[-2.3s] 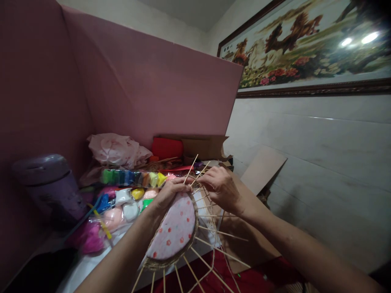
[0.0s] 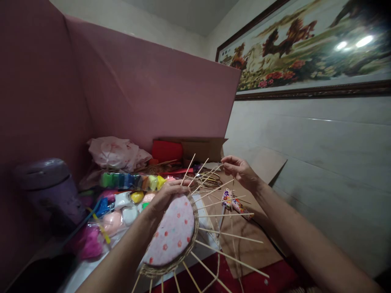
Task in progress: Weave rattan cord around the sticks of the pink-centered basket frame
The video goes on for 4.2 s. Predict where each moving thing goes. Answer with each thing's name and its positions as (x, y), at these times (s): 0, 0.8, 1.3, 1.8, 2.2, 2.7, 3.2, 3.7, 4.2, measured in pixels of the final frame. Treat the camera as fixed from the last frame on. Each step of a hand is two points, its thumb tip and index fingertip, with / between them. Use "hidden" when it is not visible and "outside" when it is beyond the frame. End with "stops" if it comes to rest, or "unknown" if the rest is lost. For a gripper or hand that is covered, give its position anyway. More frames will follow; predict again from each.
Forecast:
basket frame with pink dotted center and sticks: (175, 232) (173, 229) (173, 229) (172, 229) (173, 230) (175, 230) (176, 231) (174, 240) (175, 242)
rattan weaving cord: (232, 199) (237, 211) (242, 212) (246, 213) (238, 214) (222, 221) (221, 225) (217, 225) (216, 226)
left hand: (189, 190)/(194, 183) (187, 189)/(190, 181) (186, 188)/(190, 181) (187, 189)/(191, 182) (186, 189)/(190, 181) (186, 188)/(191, 182) (186, 190)/(189, 182) (185, 199)/(191, 188) (187, 203)/(193, 189)
right hand: (224, 164)/(223, 162) (227, 187)/(226, 188) (231, 186)/(229, 188) (235, 176)/(234, 177) (234, 187)/(233, 188) (224, 207)/(223, 208) (220, 212)/(219, 212) (218, 217)/(215, 216) (220, 220)/(219, 219)

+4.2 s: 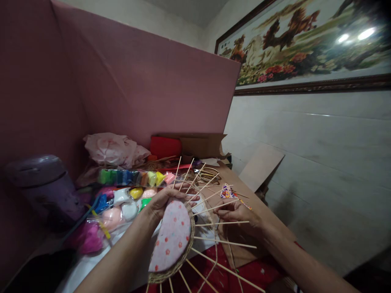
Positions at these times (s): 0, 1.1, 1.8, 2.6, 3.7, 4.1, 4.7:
floral patterned hot glue gun: (229, 192) (229, 192) (230, 195) (251, 169) (221, 188) stops
rattan weaving cord: (214, 220) (216, 220) (214, 227) stops
right hand: (218, 214)/(217, 214) (221, 207)/(217, 201) (232, 199)/(229, 192) (244, 182)/(242, 186) (214, 198)/(225, 207) stops

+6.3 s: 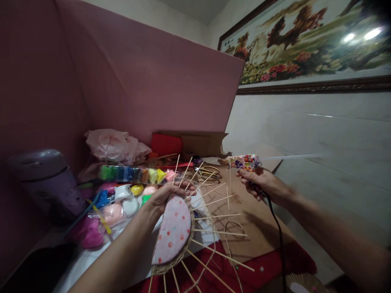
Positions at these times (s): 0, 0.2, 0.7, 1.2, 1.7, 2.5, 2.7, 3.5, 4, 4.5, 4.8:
basket frame with pink dotted center and sticks: (175, 231) (170, 229) (169, 228) (172, 231) (174, 231) (174, 231) (173, 231) (173, 232) (174, 231) (170, 228) (167, 225)
floral patterned hot glue gun: (249, 165) (246, 175) (227, 189) (226, 193) stops
rattan weaving cord: (213, 225) (210, 224) (210, 223) (211, 218) (212, 220) (212, 223) (212, 223) (213, 224) (214, 224) (212, 224) (219, 216)
left hand: (186, 195)/(191, 185) (182, 192)/(187, 182) (180, 190)/(186, 180) (184, 194)/(190, 184) (186, 195)/(192, 184) (186, 194)/(192, 184) (186, 195)/(192, 184) (185, 195)/(192, 183) (185, 194)/(192, 183) (181, 191)/(188, 181) (177, 189)/(184, 177)
right hand: (239, 172)/(242, 180) (239, 181)/(244, 186) (228, 188)/(227, 184) (204, 188)/(208, 191) (207, 184)/(203, 186) (206, 190)/(200, 192) (208, 191)/(201, 192) (208, 192)/(202, 195) (209, 192)/(202, 195) (217, 178)/(218, 182) (222, 182)/(219, 186)

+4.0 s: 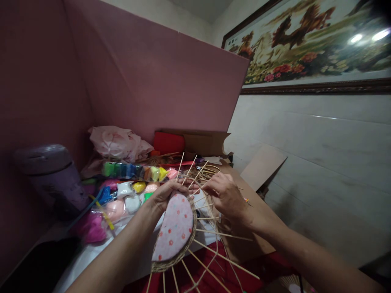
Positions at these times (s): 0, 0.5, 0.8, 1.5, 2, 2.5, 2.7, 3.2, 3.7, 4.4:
basket frame with pink dotted center and sticks: (176, 229) (172, 225) (169, 222) stops
rattan weaving cord: (216, 222) (214, 222) (221, 215) (236, 218) (244, 213) (245, 213) (243, 216) (237, 218) (216, 221) (212, 220)
left hand: (187, 192)/(195, 181) (184, 189)/(191, 179) (180, 187)/(186, 176) (176, 184)/(183, 173) stops
right hand: (211, 191)/(204, 193) (220, 177)/(221, 181) (225, 181)/(221, 185) (231, 195)/(226, 191) (233, 180)/(233, 178) (235, 183)/(235, 180) (237, 188)/(236, 186) (231, 195)/(228, 194) (220, 222)/(218, 221) (216, 228)/(214, 225)

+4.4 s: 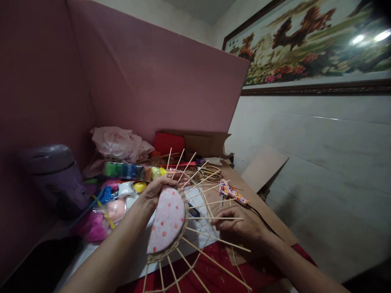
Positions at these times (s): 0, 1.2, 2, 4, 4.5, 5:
basket frame with pink dotted center and sticks: (169, 221) (163, 215) (163, 201) (172, 213) (171, 216) (180, 223)
rattan weaving cord: (212, 221) (215, 223) (206, 210) hidden (212, 214) hidden
left hand: (177, 185)/(184, 174) (169, 182)/(174, 171) (162, 175)/(162, 168) (176, 177)/(178, 174) (176, 180)/(179, 177) (178, 188)/(185, 183)
right hand: (216, 228)/(214, 226) (218, 204)/(211, 202) (198, 191)/(195, 186) unknown

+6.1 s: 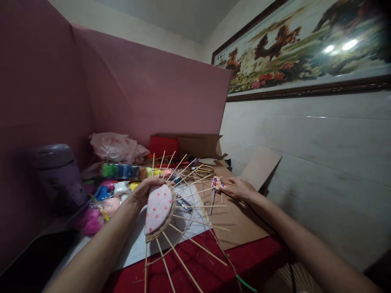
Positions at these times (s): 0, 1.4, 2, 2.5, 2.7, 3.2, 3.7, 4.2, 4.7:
basket frame with pink dotted center and sticks: (160, 209) hidden (162, 215) (164, 216) stops
floral patterned hot glue gun: (220, 185) (234, 165) (229, 171) (224, 178) (216, 185) (211, 184) stops
right hand: (224, 185)/(226, 181) (237, 166)/(233, 178) (225, 174)/(227, 179) (227, 174)/(226, 192) (210, 181)/(214, 200) (203, 181)/(212, 199) stops

